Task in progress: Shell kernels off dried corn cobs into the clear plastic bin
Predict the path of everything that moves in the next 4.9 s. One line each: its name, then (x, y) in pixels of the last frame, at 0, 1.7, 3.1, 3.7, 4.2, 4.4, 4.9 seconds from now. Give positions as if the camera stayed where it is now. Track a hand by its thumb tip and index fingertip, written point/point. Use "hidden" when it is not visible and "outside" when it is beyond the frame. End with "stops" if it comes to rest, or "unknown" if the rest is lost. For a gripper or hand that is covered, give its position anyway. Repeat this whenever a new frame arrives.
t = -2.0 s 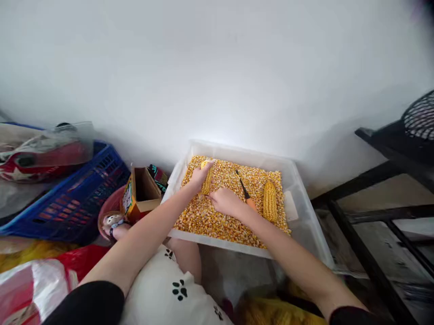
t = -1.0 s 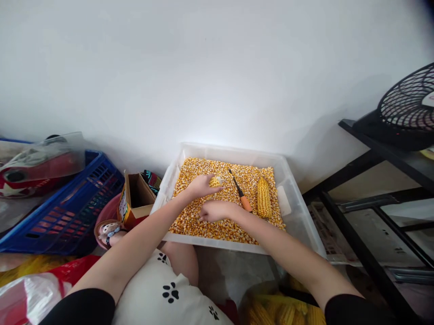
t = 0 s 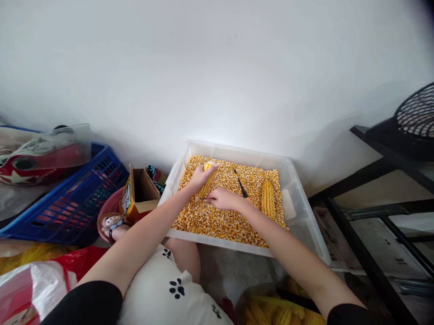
yellow dried corn cob: (207, 180) (204, 177) (202, 177) (198, 174) (199, 173) (198, 173) (202, 175)
small metal shelling tool: (205, 200) (206, 199) (203, 197) (202, 195) stops
left hand: (217, 166)/(211, 172) (213, 163)/(208, 169) (214, 164)/(207, 169) (205, 158)/(203, 161) (197, 154)/(205, 162) (196, 155)/(204, 162) (203, 156)/(207, 165)
right hand: (208, 202)/(211, 207) (209, 200)/(212, 206) (208, 199)/(210, 203) (209, 197)/(212, 201) stops

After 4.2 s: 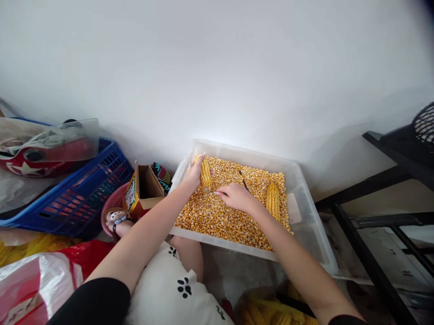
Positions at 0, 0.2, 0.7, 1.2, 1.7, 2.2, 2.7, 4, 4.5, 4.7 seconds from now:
yellow dried corn cob: (205, 172) (205, 172) (208, 175) (211, 176) (214, 177) (209, 175) (213, 174) (207, 172) (209, 175) (211, 179)
small metal shelling tool: (211, 192) (212, 190) (210, 193) (212, 197) (208, 205) (210, 195) (205, 213) (210, 191) (210, 196) hidden
right hand: (218, 194)/(219, 199) (219, 192)/(219, 197) (216, 194)/(219, 200) (214, 199)/(217, 203) (213, 207)/(215, 212) (213, 197)/(216, 202) (208, 210)/(209, 214) (216, 193)/(218, 198) (213, 197)/(216, 201) (213, 200)/(216, 204)

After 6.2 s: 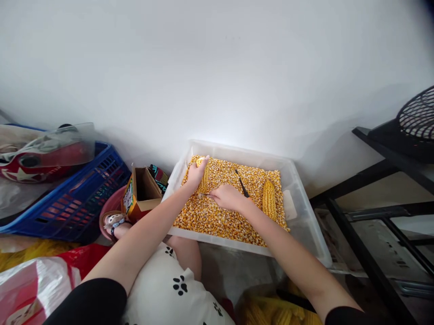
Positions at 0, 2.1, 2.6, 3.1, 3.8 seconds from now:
yellow dried corn cob: (203, 176) (207, 181) (210, 185) (205, 178) (204, 178)
small metal shelling tool: (205, 195) (206, 200) (204, 207) (207, 197) (207, 197)
left hand: (208, 159)/(206, 164) (212, 162)/(210, 168) (224, 171)/(214, 174) (208, 159)/(208, 164) (209, 161)/(206, 165)
right hand: (211, 197)/(213, 200) (211, 201)/(214, 205) (209, 208)/(212, 211) (212, 199)/(214, 203) (211, 199)/(213, 203)

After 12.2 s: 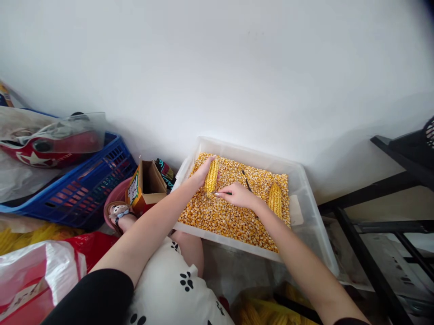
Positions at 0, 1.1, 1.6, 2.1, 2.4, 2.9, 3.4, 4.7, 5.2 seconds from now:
yellow dried corn cob: (212, 176) (217, 189) (217, 189) (216, 188) (216, 187) (215, 182) (223, 186) (209, 176) (209, 176)
small metal shelling tool: (214, 194) (210, 206) (213, 198) (211, 200) (210, 204) (211, 200) (208, 210) (213, 195) (214, 197)
left hand: (214, 156)/(220, 167) (232, 173)/(227, 179) unknown
right hand: (217, 196)/(222, 203) (215, 207)/(219, 212) (216, 198)/(219, 205) (213, 200)/(214, 206) (214, 204)/(217, 210) (213, 202)/(216, 208) (212, 208)/(219, 214) (215, 197)/(216, 203) (215, 200)/(217, 206)

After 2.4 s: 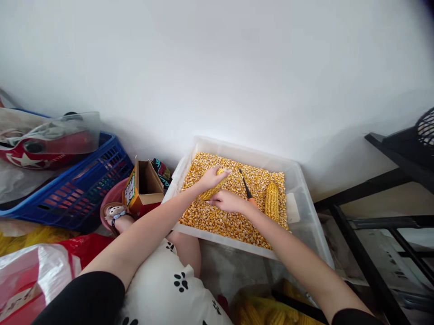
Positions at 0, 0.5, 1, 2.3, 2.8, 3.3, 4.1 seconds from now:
yellow dried corn cob: (213, 187) (212, 181) (220, 186) (206, 176) (206, 176) (218, 171) (244, 162)
small metal shelling tool: (207, 203) (208, 199) (205, 209) (210, 194) (211, 196) (214, 187) hidden
left hand: (228, 170)/(223, 174) (224, 165)/(219, 169) (236, 178)/(232, 173) (211, 157)/(207, 162) (209, 157)/(206, 162) unknown
right hand: (211, 203)/(215, 210) (210, 201)/(213, 207) (209, 208)/(217, 213) (212, 197)/(213, 203) (212, 200)/(214, 205) (219, 185)/(223, 194) (241, 160)/(240, 163)

